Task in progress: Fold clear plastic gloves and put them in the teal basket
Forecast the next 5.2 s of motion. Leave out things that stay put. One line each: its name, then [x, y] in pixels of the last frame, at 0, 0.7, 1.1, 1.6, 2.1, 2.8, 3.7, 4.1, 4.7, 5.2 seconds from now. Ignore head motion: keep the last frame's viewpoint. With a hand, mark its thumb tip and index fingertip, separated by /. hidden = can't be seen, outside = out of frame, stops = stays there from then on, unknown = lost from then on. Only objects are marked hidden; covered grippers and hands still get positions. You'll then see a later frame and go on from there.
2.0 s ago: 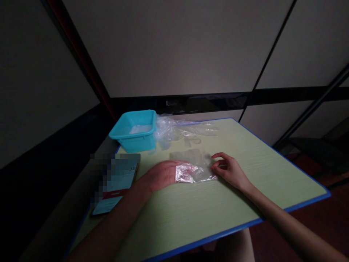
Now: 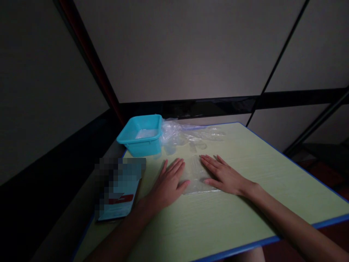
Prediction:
clear plastic glove: [195, 176] [194, 175] [193, 175] [196, 175] [195, 175] [201, 176] [200, 177] [200, 174] [204, 179] [199, 181]
left hand: [188, 182]/[187, 164] [189, 192]/[184, 165] [189, 195]/[182, 164] [188, 186]/[188, 165] [189, 189]/[183, 164] [193, 197]/[197, 178] [192, 199]/[197, 178] [187, 187]/[193, 175] [182, 167]/[182, 171] [184, 178]/[174, 156]

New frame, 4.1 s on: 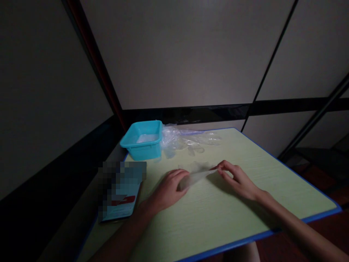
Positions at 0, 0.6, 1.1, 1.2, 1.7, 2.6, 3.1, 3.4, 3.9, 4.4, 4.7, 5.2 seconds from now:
clear plastic glove: [198, 175] [203, 180] [198, 183] [197, 181] [194, 179] [198, 183] [202, 184] [206, 184] [201, 184] stops
left hand: [186, 189]/[192, 177] [182, 169]/[182, 173] [184, 180]/[175, 159] [179, 174]/[170, 158] [178, 177]/[180, 166] [184, 179]/[185, 167] [196, 187]/[193, 163] [216, 190]/[204, 163] [201, 195]/[195, 167] [189, 184]/[187, 164] [180, 167]/[182, 164] [182, 168]/[183, 168]
right hand: [219, 171]/[217, 174] [216, 158]/[219, 163] [215, 172]/[219, 173] [215, 184]/[219, 187] [208, 185]/[203, 159] [216, 196]/[204, 161] [216, 198]/[204, 162] [212, 200]/[202, 163] [213, 204]/[201, 166] [215, 199]/[202, 164] [223, 199]/[215, 187] [231, 203]/[230, 207]

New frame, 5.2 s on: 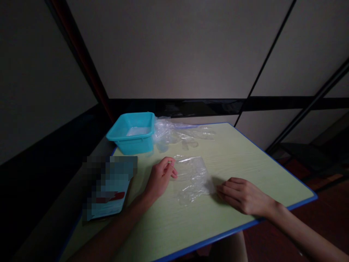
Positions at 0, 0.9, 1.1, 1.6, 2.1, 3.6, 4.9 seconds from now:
clear plastic glove: [194, 179] [192, 178] [191, 177] [190, 177] [191, 174] [188, 165] [181, 163]
left hand: [175, 163]/[176, 163] [175, 163]/[176, 166] [175, 163]/[176, 167] [175, 163]/[177, 168] [171, 163]/[173, 167] [176, 176]/[176, 154] [197, 200]/[199, 174]
right hand: [223, 196]/[222, 200] [221, 195]/[214, 194] [222, 195]/[213, 194] [212, 180]/[206, 178] [210, 174]/[204, 174] [210, 161]/[200, 149] [206, 181]/[198, 175]

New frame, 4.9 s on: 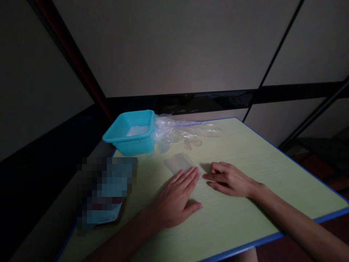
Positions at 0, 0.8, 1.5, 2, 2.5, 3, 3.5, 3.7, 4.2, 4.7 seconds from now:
clear plastic glove: [183, 165] [183, 164] [183, 168] [182, 167] [182, 169] [181, 170] [172, 167] [170, 163] [176, 172] [176, 172]
left hand: [200, 207]/[202, 177] [200, 207]/[202, 178] [192, 218]/[200, 187] [191, 207]/[197, 181] [193, 212]/[201, 182] [205, 230]/[207, 184] [205, 233]/[208, 200] [205, 234]/[203, 194] [204, 234]/[205, 184] [204, 235]/[206, 185]
right hand: [211, 186]/[201, 178] [211, 185]/[203, 178] [211, 185]/[203, 179] [212, 185]/[204, 178] [211, 194]/[203, 187] [212, 180]/[207, 181] [187, 208]/[170, 181] [183, 195]/[168, 177] [175, 179]/[164, 164] unknown

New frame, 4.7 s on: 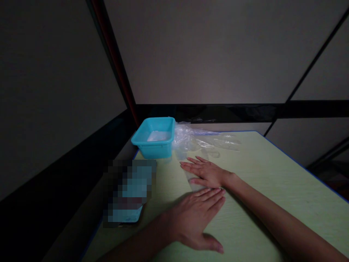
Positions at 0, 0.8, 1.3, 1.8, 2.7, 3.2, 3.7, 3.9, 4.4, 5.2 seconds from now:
clear plastic glove: [195, 180] [195, 180] [195, 180] [195, 180] [195, 180] [195, 180] [195, 180] [195, 180] [204, 182] [207, 185]
left hand: [226, 258]/[227, 200] outside/[229, 204] outside/[229, 209] outside/[229, 203] outside/[229, 204] outside/[231, 207] outside/[237, 215] outside/[238, 218] [208, 206]/[217, 196] [200, 201]/[198, 173]

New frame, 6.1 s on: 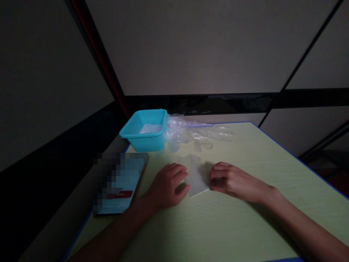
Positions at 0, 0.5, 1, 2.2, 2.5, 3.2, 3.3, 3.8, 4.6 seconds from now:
clear plastic glove: [195, 175] [195, 175] [195, 175] [197, 169] [195, 166] [194, 164] [193, 165] [188, 165] [192, 169]
left hand: [187, 186]/[190, 178] [187, 186]/[189, 182] [188, 187]/[191, 182] [187, 178]/[191, 181] [185, 175]/[188, 166] [185, 170]/[177, 150] [185, 170]/[177, 150] [184, 170]/[178, 151] [189, 178]/[192, 163]
right hand: [210, 190]/[217, 192] [210, 186]/[217, 191] [211, 187]/[207, 189] [206, 175]/[207, 176] [202, 166]/[207, 168] [204, 158]/[204, 151] [201, 162]/[199, 154] [188, 185]/[187, 161] [190, 186]/[189, 161]

